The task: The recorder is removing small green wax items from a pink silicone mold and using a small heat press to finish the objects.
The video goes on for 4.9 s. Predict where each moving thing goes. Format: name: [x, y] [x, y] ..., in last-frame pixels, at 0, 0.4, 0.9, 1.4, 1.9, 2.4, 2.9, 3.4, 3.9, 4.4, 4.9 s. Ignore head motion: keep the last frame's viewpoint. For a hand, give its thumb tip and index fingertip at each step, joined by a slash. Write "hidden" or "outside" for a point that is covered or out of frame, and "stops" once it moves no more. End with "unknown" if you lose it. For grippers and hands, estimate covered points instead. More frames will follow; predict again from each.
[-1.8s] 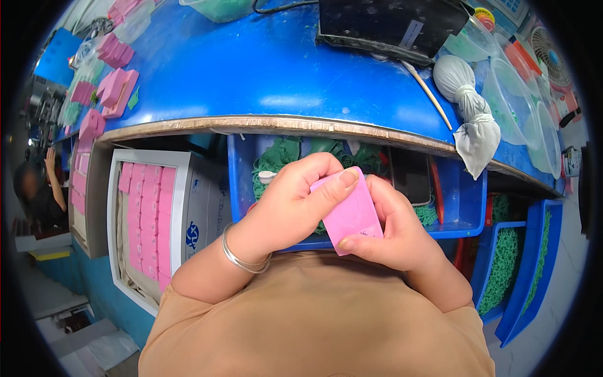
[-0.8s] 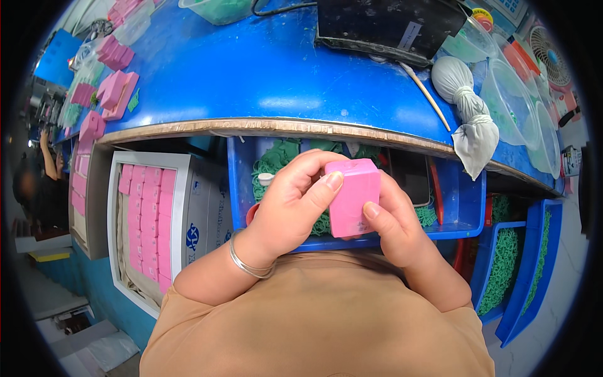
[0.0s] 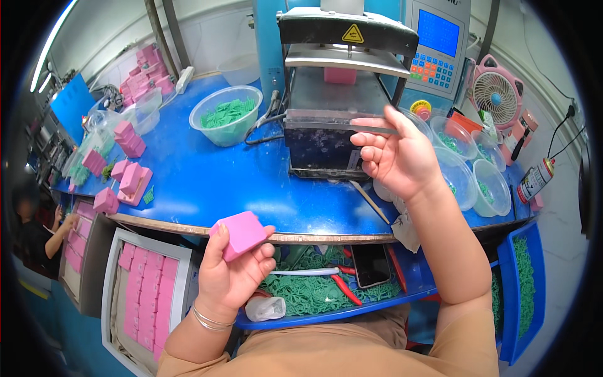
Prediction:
pink silicone mold: [239, 235] [202, 217] [241, 184] [326, 253] [350, 159] [340, 77] hidden hidden hidden hidden hidden
pink silicone mold: [340, 74] [348, 141] [261, 187] [245, 179] [243, 178] [249, 180] [249, 180] [252, 181] [204, 215] [115, 281] [118, 270]
clear plastic plate: [337, 106] [335, 191] [299, 272] [323, 262] [338, 226] [341, 109] [335, 110] [343, 114] hidden hidden hidden
left hand: [219, 227]/[255, 217] [251, 240]/[191, 173] [263, 216]/[240, 162] [321, 288]/[326, 261] [260, 188]/[230, 156] [263, 193]/[234, 158] [263, 194]/[234, 156] [262, 194]/[232, 153] [244, 217]/[202, 190] [126, 282]/[110, 279] [145, 268]/[127, 264]
right hand: [389, 106]/[354, 124] [380, 249]/[349, 200] [335, 303]/[308, 277] [333, 311]/[315, 291] [404, 272]/[358, 232] [395, 118]/[373, 120] [383, 112]/[362, 142] [384, 114]/[369, 148] [304, 226]/[322, 227] [319, 222]/[334, 230] [322, 221]/[336, 231]

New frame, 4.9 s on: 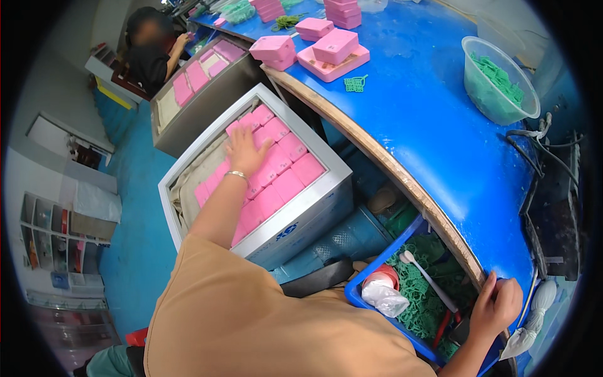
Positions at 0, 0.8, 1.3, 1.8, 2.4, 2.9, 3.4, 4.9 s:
pink silicone mold: [307, 169] [307, 164] [462, 303] [481, 334] [487, 325] [496, 317] [494, 309] [507, 283]
green wax lattice piece: hidden hidden hidden hidden [478, 314] [482, 294] [479, 288] [437, 307]
left hand: [268, 142]/[248, 126] [307, 164]/[295, 151] [448, 300]/[473, 275] [452, 331]/[485, 281] [469, 312]/[492, 289] [461, 290]/[473, 287] [462, 281]/[478, 281] [428, 309]/[438, 302]
right hand: [494, 273]/[495, 295] [485, 273]/[490, 293] [432, 344]/[467, 309] [499, 334]/[483, 305] [519, 326]/[508, 309] [517, 341]/[508, 306] [518, 336]/[508, 300] [434, 328]/[439, 327]

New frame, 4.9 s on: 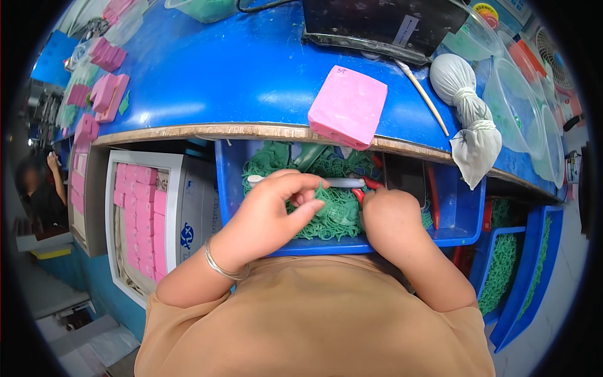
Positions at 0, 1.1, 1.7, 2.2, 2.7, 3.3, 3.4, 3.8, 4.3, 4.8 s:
pink silicone mold: [348, 107] [348, 107] [348, 107] [348, 107] [348, 107] [348, 107] [348, 107] [348, 107] [360, 114] [296, 133]
green wax lattice piece: [325, 198] [285, 191] [294, 199] [325, 195] [325, 199] [324, 196] [324, 197] outside hidden hidden
red-handled cutters: [366, 190] [348, 209] [329, 206] hidden hidden hidden hidden [316, 199] [337, 196] [337, 210]
left hand: [316, 207]/[321, 193] [304, 190]/[306, 184] [312, 208]/[307, 169] [323, 217]/[329, 173] [325, 223]/[335, 188] [324, 217]/[335, 190] [318, 212]/[328, 191] outside [330, 164]/[384, 110] [197, 93]/[315, 64]
right hand: [371, 215]/[377, 211] [352, 228]/[362, 228] [335, 203]/[344, 189] [332, 217]/[336, 218] [331, 217]/[335, 220] [330, 217]/[334, 217] [328, 218]/[333, 217] [321, 213]/[328, 210] [312, 223]/[322, 218] [314, 256]/[321, 208]

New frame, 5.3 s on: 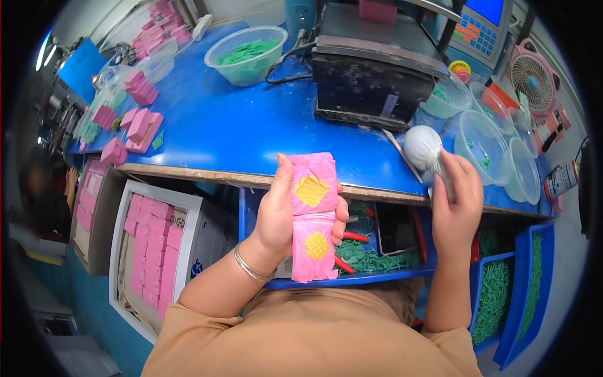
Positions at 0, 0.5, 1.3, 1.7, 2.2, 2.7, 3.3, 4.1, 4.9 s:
pink silicone mold: [378, 11] [378, 11] [378, 11] [378, 11] [378, 11] [378, 11] [378, 11] [351, 164] [230, 128]
pink silicone mold: [313, 217] [321, 222] [300, 210] [352, 206] [354, 213] [353, 217] [356, 252] [313, 170] [327, 182]
clear plastic plate: [379, 40] [379, 40] [379, 40] [379, 40] [379, 40] [379, 40] [379, 40] [354, 189] [319, 212]
white cloth powder bag: [432, 160] [385, 199] [427, 172] stops
left hand: [274, 152]/[335, 186] [292, 155]/[354, 189] [239, 159]/[325, 174] [340, 217]/[350, 176] [338, 224]/[350, 199] [341, 238]/[342, 211] [350, 266]/[361, 201] [322, 212]/[298, 116] [325, 218]/[322, 173]
right hand: [440, 182]/[444, 155] [388, 235]/[379, 222] [383, 240]/[397, 196] [367, 230]/[377, 206] [363, 221]/[378, 211] [366, 226]/[380, 201] [368, 177]/[336, 202] [378, 250]/[349, 197] [351, 255]/[329, 226]

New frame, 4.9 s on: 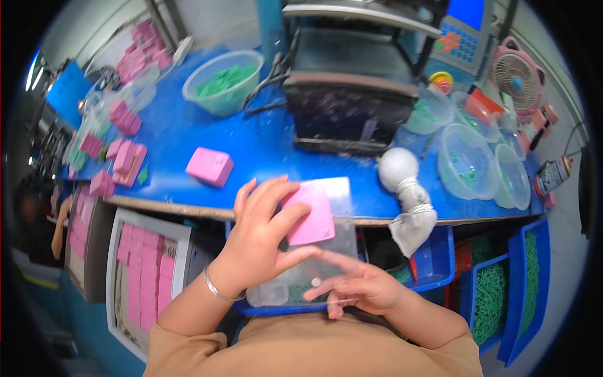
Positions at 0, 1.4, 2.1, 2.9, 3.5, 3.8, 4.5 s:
pink silicone mold: [210, 167] [111, 266] [124, 263] [121, 271] stops
pink silicone mold: [309, 214] [321, 171] [320, 171] [334, 254] [347, 151] [378, 60] [353, 46]
clear plastic plate: [303, 242] [318, 212] [320, 213] [328, 259] [344, 220] [367, 139] [347, 97]
left hand: [309, 249]/[303, 207] [120, 270]/[109, 264] [132, 264]/[123, 262] [304, 273]/[318, 269] [267, 213]/[249, 179] [285, 223]/[266, 181] unknown
right hand: [338, 281]/[315, 254] [374, 231]/[346, 221] [366, 237]/[340, 221] [339, 304]/[321, 287] [405, 287]/[355, 242] [427, 211]/[371, 156] [421, 128]/[378, 105]

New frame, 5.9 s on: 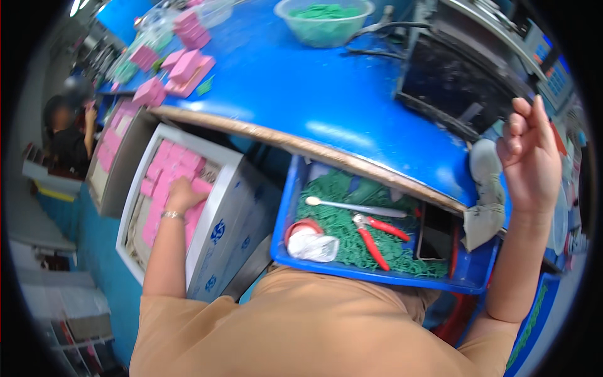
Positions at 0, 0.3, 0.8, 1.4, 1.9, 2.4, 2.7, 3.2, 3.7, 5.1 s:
pink silicone mold: [200, 188] [203, 156] [412, 229] [409, 219] [415, 217] [428, 209] [430, 162] [427, 165] [412, 243] [364, 231]
green wax lattice piece: hidden hidden hidden hidden [405, 216] [396, 264] [373, 175] [338, 55] hidden hidden
white cloth powder bag: [486, 191] [486, 191] [486, 191] [486, 191] [486, 191] [486, 191] [486, 191] [486, 191] [486, 191] [395, 220]
left hand: [207, 196]/[190, 187] [215, 169]/[203, 146] [396, 294]/[420, 175] [406, 247]/[422, 174] [385, 220]/[405, 165] [372, 242]/[378, 228] [369, 201]/[380, 192] [339, 74]/[340, 74] [402, 243]/[415, 165] [332, 138]/[398, 178]
right hand: [537, 103]/[513, 99] [459, 215]/[453, 191] [427, 228]/[422, 225] [440, 225]/[410, 200] [476, 209]/[432, 192] [429, 211]/[439, 213] [420, 187]/[438, 186] [411, 196]/[429, 178] [412, 275]/[418, 211] [410, 250]/[398, 231]

